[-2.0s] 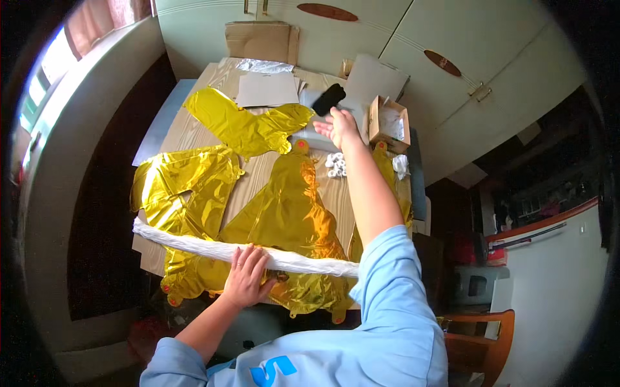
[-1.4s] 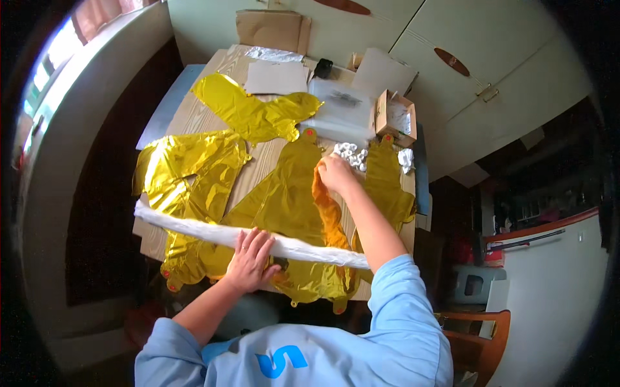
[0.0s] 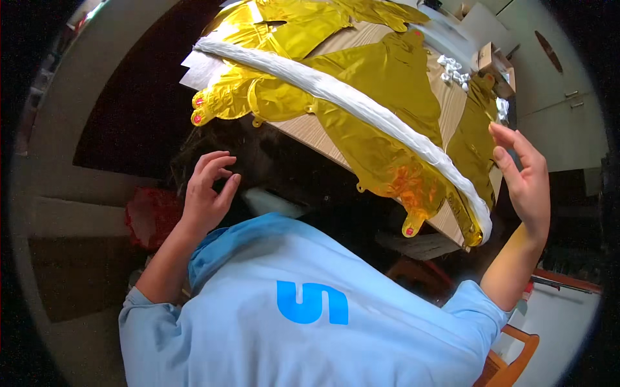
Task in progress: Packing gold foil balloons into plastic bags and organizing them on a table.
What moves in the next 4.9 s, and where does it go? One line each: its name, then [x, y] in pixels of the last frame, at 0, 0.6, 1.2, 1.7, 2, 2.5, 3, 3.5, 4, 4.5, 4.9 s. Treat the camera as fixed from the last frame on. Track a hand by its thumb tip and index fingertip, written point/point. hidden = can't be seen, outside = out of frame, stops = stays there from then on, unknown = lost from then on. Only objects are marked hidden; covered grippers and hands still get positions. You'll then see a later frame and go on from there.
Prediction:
long white string bundle: [358, 104] [358, 110] [348, 138] [380, 129] [377, 147] [242, 210] [233, 195] [290, 231] [295, 220] stops
white label card marked L: hidden hidden hidden hidden hidden hidden hidden hidden [447, 324] [439, 316] [436, 338]
left hand: [235, 178]/[233, 160] [245, 173]/[244, 155] [252, 70]/[280, 57] [227, 53]/[234, 44] [179, 34]/[188, 25] [112, 112]/[114, 120] [108, 98]/[118, 106] [209, 184]/[212, 174] [222, 156]/[229, 144] [220, 155]/[227, 146] [226, 162]/[232, 149]
right hand: [497, 150]/[496, 127] [483, 219]/[485, 192] [456, 197]/[463, 172] [495, 210]/[497, 203] [509, 265]/[511, 249] [442, 298]/[430, 299] [428, 306]/[424, 301] [355, 289]/[355, 285] [425, 316]/[425, 317] [431, 316]/[430, 321] [459, 345]/[458, 344]

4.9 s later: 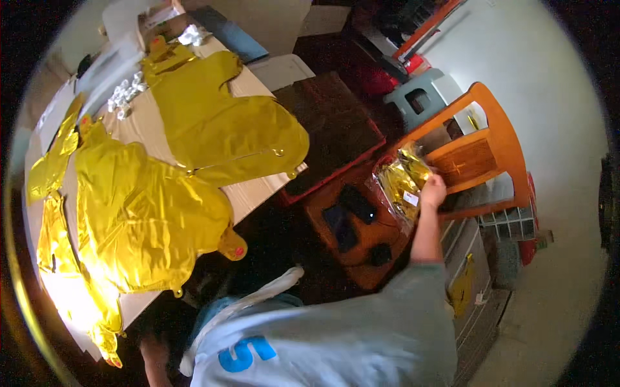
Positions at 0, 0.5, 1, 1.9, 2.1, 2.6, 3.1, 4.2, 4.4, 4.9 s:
clear plastic bag: [405, 184] [137, 223] [62, 274] [98, 247] [115, 234] [106, 247] [99, 254] [115, 239] [108, 246] [94, 266]
stack of gold foil L balloons: [405, 180] [113, 251] [57, 279] [94, 255] [113, 240] [103, 259] [98, 269] [111, 252] [105, 260] [89, 283]
white label card marked L: [411, 199] [317, 222] [78, 263] [93, 235] [106, 221] hidden hidden hidden hidden hidden
left hand: [163, 336]/[154, 325] [80, 281]/[131, 248] [58, 256]/[58, 249] [82, 205]/[86, 191] [99, 187]/[105, 168] [129, 216]/[132, 198] [133, 212]/[137, 194] [142, 201]/[148, 183] [141, 201]/[150, 184] [149, 206]/[155, 182]
right hand: [432, 176]/[432, 176] [269, 201]/[251, 185] [109, 169]/[129, 157] [154, 225]/[153, 177] [169, 265]/[166, 240] [170, 214]/[175, 198] [159, 223]/[163, 222] [173, 200]/[179, 194] [166, 200]/[169, 202] [163, 284]/[156, 280]

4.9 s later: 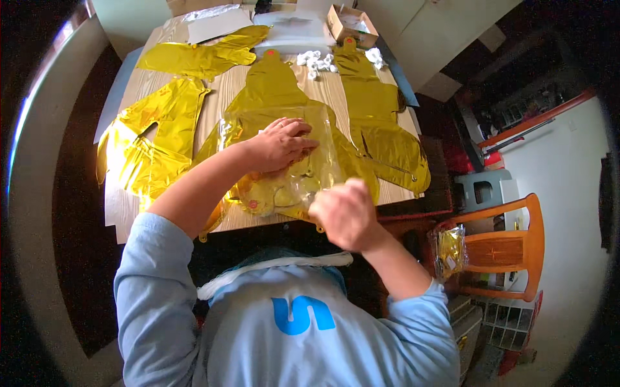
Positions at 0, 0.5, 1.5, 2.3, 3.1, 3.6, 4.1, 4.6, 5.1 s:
clear plastic bag: [281, 163] [276, 163] [274, 179] [269, 170] [285, 156] [286, 144] [280, 145] [260, 153] [242, 136]
stack of gold foil L balloons: [277, 170] [273, 168] [271, 171] [269, 167] [277, 150] [272, 138] [269, 143] [257, 152] [237, 175]
white label card marked L: hidden [265, 145] [265, 146] [265, 146] [274, 125] [306, 149] [327, 204] [312, 204] [309, 208]
left hand: [299, 155]/[316, 142] [270, 142]/[279, 131] [263, 145]/[268, 133] [259, 181]/[255, 176] [244, 119]/[229, 101] [246, 114]/[251, 98] [231, 105]/[238, 91] [210, 89]/[222, 97] [193, 84]/[196, 96]
right hand: [319, 215]/[316, 209] [312, 171]/[338, 152] [300, 271]/[290, 255] [299, 210]/[289, 191] [281, 171]/[301, 129] [278, 160]/[322, 109] [291, 132]/[311, 112] [272, 137]/[269, 124] [252, 137]/[246, 124]

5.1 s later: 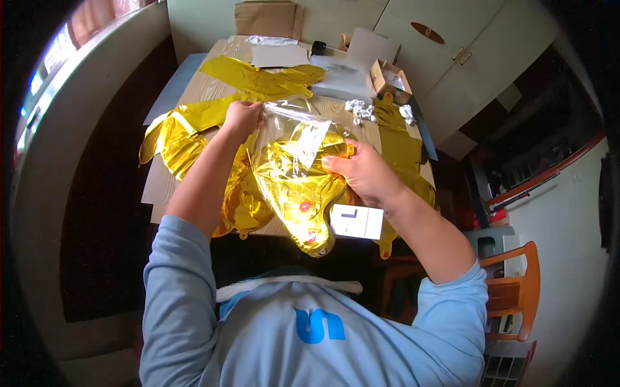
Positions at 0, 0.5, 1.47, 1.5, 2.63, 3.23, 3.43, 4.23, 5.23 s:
clear plastic bag: [295, 160] [258, 147] [252, 267] [261, 271] [169, 271] [165, 261] [165, 261] hidden hidden
stack of gold foil L balloons: [302, 186] [348, 154] [307, 123] [306, 121] [429, 135] [353, 98] [346, 92] [337, 170] [335, 198]
white label card marked L: [356, 222] [429, 211] [320, 181] [314, 179] hidden hidden hidden hidden hidden
left hand: [259, 103]/[258, 115] [216, 95]/[219, 101] [272, 226]/[271, 210] [285, 216]/[285, 208] [166, 281]/[167, 276] [173, 281]/[174, 281] [170, 282]/[171, 282] [243, 200]/[228, 158] [303, 185]/[318, 185]
right hand: [323, 158]/[317, 147] [390, 144]/[386, 137] [344, 134]/[343, 137] [343, 133]/[341, 136] [461, 167]/[456, 171] [369, 105]/[372, 104] [372, 102]/[375, 101] [380, 186]/[374, 187] [393, 156]/[384, 133]

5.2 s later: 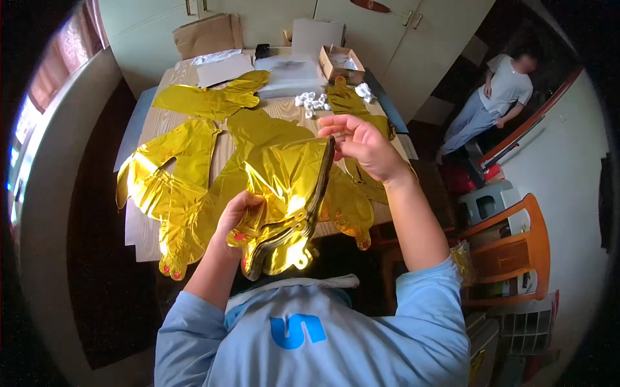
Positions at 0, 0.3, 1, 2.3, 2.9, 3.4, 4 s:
stack of gold foil L balloons: [286, 203] [279, 206] [292, 212] [319, 191] [332, 126] [331, 107] [301, 193]
left hand: [253, 197]/[269, 193] [251, 205]/[262, 200] [266, 201]/[274, 193] [271, 184]/[305, 184] [295, 142]/[278, 120] [250, 145]/[281, 151] [258, 162]/[281, 155]
right hand: [336, 144]/[322, 123] [340, 156]/[314, 132] [327, 162]/[322, 166] [340, 137]/[336, 137] [362, 70]/[348, 69] [362, 64]/[351, 66] [310, 260]/[300, 245]

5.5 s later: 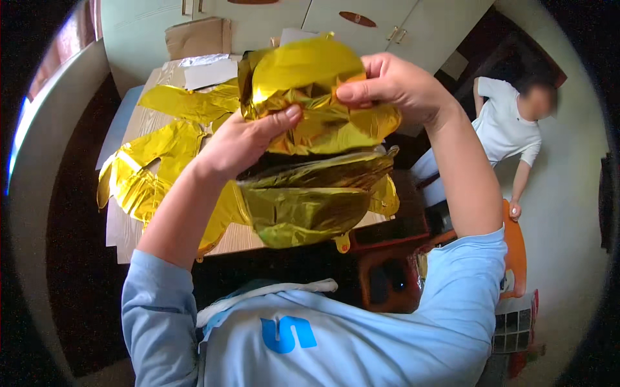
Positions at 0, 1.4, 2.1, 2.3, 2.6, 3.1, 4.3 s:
stack of gold foil L balloons: [315, 126] [342, 76] [259, 82] [221, 81] [200, 97] [202, 111] [190, 104]
left hand: [294, 107]/[306, 100] [251, 163]/[317, 159] [198, 55]/[198, 60] [168, 53]/[165, 51] [160, 77]/[155, 72] [159, 98]/[129, 106] [153, 191]/[148, 167]
right hand: [338, 94]/[326, 93] [384, 4]/[370, 6] [345, 70]/[344, 71] [274, 68]/[276, 68] [236, 85]/[237, 78] [232, 92]/[236, 87] [303, 140]/[315, 134]

